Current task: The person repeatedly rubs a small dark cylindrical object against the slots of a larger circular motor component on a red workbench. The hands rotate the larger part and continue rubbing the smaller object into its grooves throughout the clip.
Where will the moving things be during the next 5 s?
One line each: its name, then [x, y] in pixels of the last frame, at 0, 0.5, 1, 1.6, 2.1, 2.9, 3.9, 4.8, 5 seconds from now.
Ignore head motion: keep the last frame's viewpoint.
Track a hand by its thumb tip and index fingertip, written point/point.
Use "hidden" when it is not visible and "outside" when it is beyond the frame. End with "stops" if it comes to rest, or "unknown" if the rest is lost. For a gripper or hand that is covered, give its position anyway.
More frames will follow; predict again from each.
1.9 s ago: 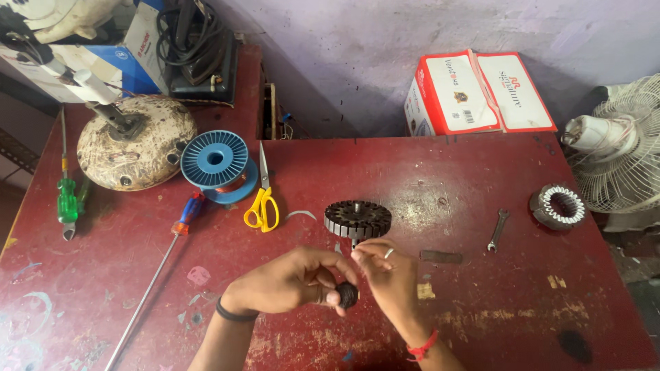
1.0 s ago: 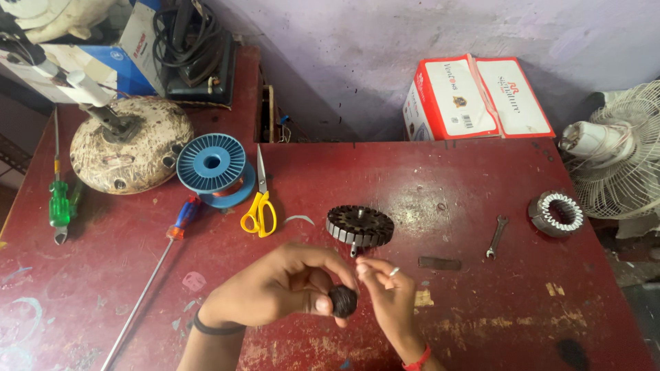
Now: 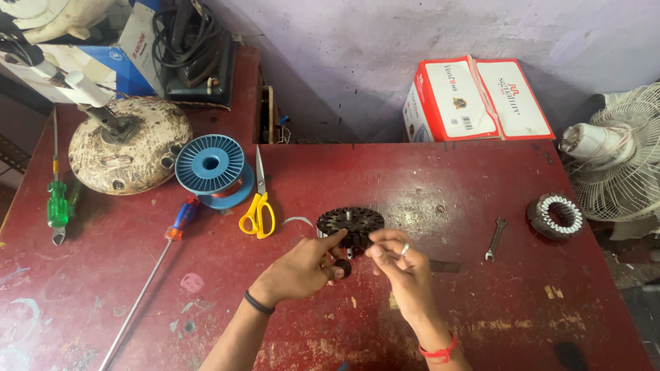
small dark rounded wire bundle: [342, 268] [334, 274] [324, 266] [320, 273] [331, 275] [325, 277] [331, 270] [324, 265] [325, 265]
left hand: [334, 269]/[345, 229] [328, 278]/[341, 230] [313, 269]/[334, 231] [311, 274]/[335, 231] [317, 272]/[344, 232] [319, 279]/[340, 233] [326, 274]/[347, 236] [316, 268]/[340, 234] [316, 269]/[339, 233]
right hand: [375, 252]/[367, 253] [366, 257]/[359, 265] [339, 264]/[337, 265] [361, 276]/[361, 283] [370, 250]/[359, 253] [380, 250]/[371, 258] [344, 280]/[339, 291] [403, 275]/[405, 293] [388, 269]/[375, 273]

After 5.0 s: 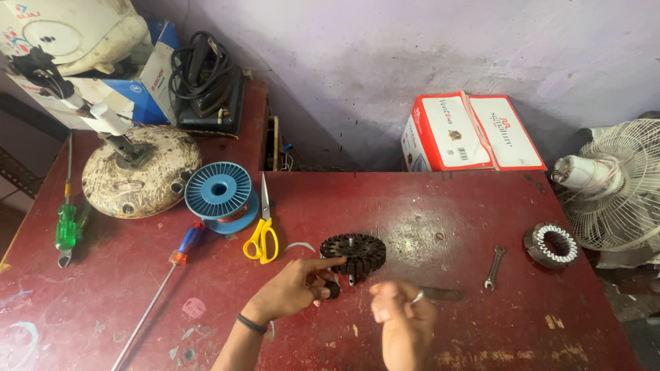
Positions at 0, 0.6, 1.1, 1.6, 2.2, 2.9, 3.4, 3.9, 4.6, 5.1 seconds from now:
small dark rounded wire bundle: [331, 290] [316, 251] [336, 239] [348, 246] [355, 253] [353, 249] [350, 251] [326, 232] [318, 251] [366, 317]
left hand: [322, 293]/[346, 258] [314, 260]/[315, 233] [337, 252]/[335, 223] [350, 251]/[342, 233] [353, 267]/[348, 244] [345, 258]/[346, 235] [346, 264]/[346, 244] [317, 239]/[319, 226] [312, 257]/[316, 242] [361, 322]/[373, 306]
right hand: [394, 295]/[381, 298] [407, 337]/[436, 270] [352, 277]/[355, 254] [356, 297]/[354, 296] [366, 268]/[366, 266] [328, 282]/[326, 279] [353, 266]/[349, 263] [346, 294]/[348, 289] [367, 284]/[367, 283] [385, 275]/[384, 272]

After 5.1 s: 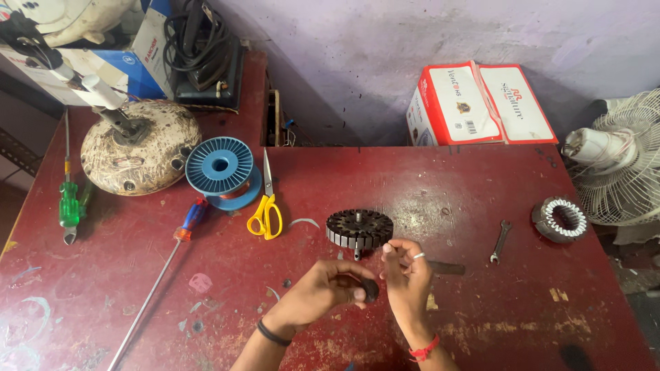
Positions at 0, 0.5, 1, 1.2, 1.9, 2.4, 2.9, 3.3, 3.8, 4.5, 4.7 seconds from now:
small dark rounded wire bundle: [368, 291] [369, 340] [331, 338] [327, 355] [243, 365] [309, 321] [352, 261] [331, 255] [332, 257] [335, 260] [335, 263]
left hand: [363, 295]/[374, 280] [356, 348]/[376, 322] [321, 348]/[341, 326] [316, 364]/[339, 341] [227, 369]/[253, 365] [297, 327]/[316, 312] [345, 271]/[356, 252] [329, 264]/[336, 243] [328, 265]/[335, 245] [328, 268]/[341, 249] [327, 271]/[341, 253]
right hand: [386, 250]/[386, 247] [380, 247]/[371, 247] [376, 271]/[375, 270] [393, 239]/[385, 243] [370, 256]/[362, 260] [363, 264]/[356, 262] [371, 270]/[365, 269] [381, 270]/[374, 266] [363, 262]/[353, 260] [351, 255]/[348, 260] [351, 252]/[345, 256]

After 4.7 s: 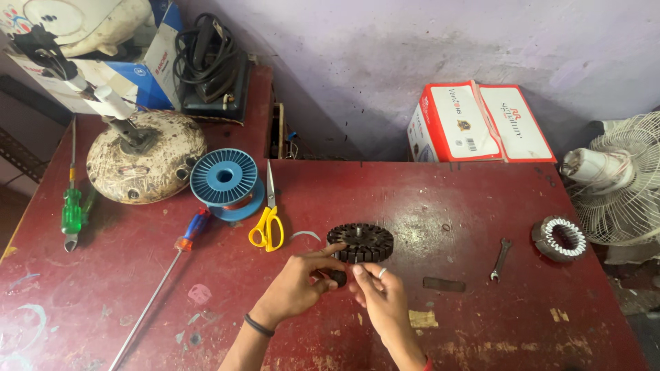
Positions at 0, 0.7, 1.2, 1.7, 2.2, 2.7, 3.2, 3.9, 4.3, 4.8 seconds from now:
right hand: [354, 268]/[347, 272] [378, 296]/[372, 303] [348, 334]/[348, 339] [355, 267]/[350, 271] [353, 279]/[349, 283] [394, 270]/[385, 274] [401, 261]/[396, 260] [372, 287]/[369, 299] [397, 256]/[401, 275] [350, 329]/[361, 342]

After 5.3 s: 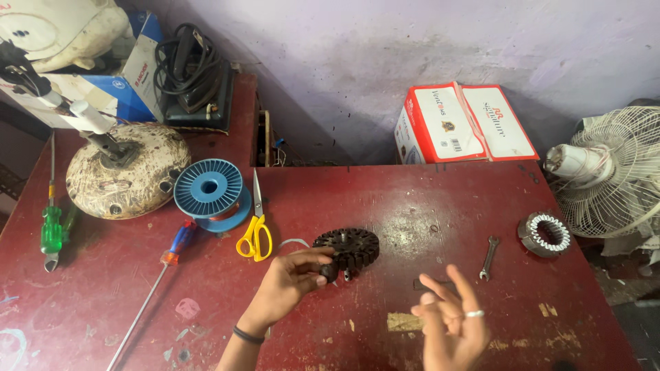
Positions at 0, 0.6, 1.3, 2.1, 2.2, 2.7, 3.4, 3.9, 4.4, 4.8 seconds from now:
small dark rounded wire bundle: [328, 272] [339, 265] [353, 272] [337, 252] [342, 258] [347, 267] [347, 267] [345, 324] [355, 342] [355, 340]
left hand: [322, 283]/[331, 263] [334, 277]/[338, 254] [350, 286]/[356, 252] [337, 258]/[333, 239] [341, 268]/[338, 247] [343, 278]/[344, 254] [340, 279]/[344, 255] [342, 331]/[354, 296] [352, 350]/[364, 331] [350, 348]/[369, 334]
right hand: [427, 298]/[443, 271] [353, 284]/[348, 286] [365, 252]/[360, 252] [342, 302]/[341, 296] [357, 288]/[357, 286] [367, 278]/[363, 276] [342, 285]/[344, 285] [353, 305]/[358, 292] [360, 286]/[363, 281] [357, 284]/[355, 292]

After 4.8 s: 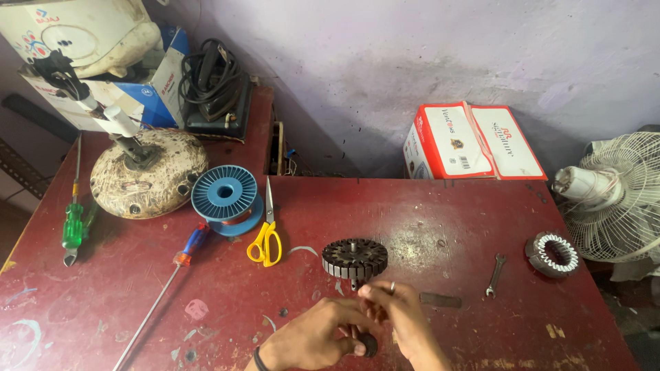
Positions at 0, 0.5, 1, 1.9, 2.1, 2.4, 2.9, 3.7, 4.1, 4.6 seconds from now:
small dark rounded wire bundle: [366, 345] [344, 332] [362, 366] [330, 302] [331, 329] [323, 294] [312, 334] [275, 276] [243, 252] [260, 266]
left hand: [360, 352]/[379, 339] [335, 347]/[355, 327] outside/[377, 368] [326, 311]/[337, 285] [321, 341]/[336, 314] [313, 296]/[329, 279] [298, 343]/[320, 316] [255, 280]/[277, 257] [218, 257]/[241, 234] [238, 273]/[259, 246]
right hand: [367, 292]/[365, 300] [344, 293]/[340, 303] [378, 284]/[369, 290] [357, 298]/[354, 303] [352, 300]/[351, 306] [374, 290]/[376, 288] [346, 278]/[341, 276] [367, 287]/[359, 282] [344, 296]/[337, 294] [359, 291]/[350, 286]

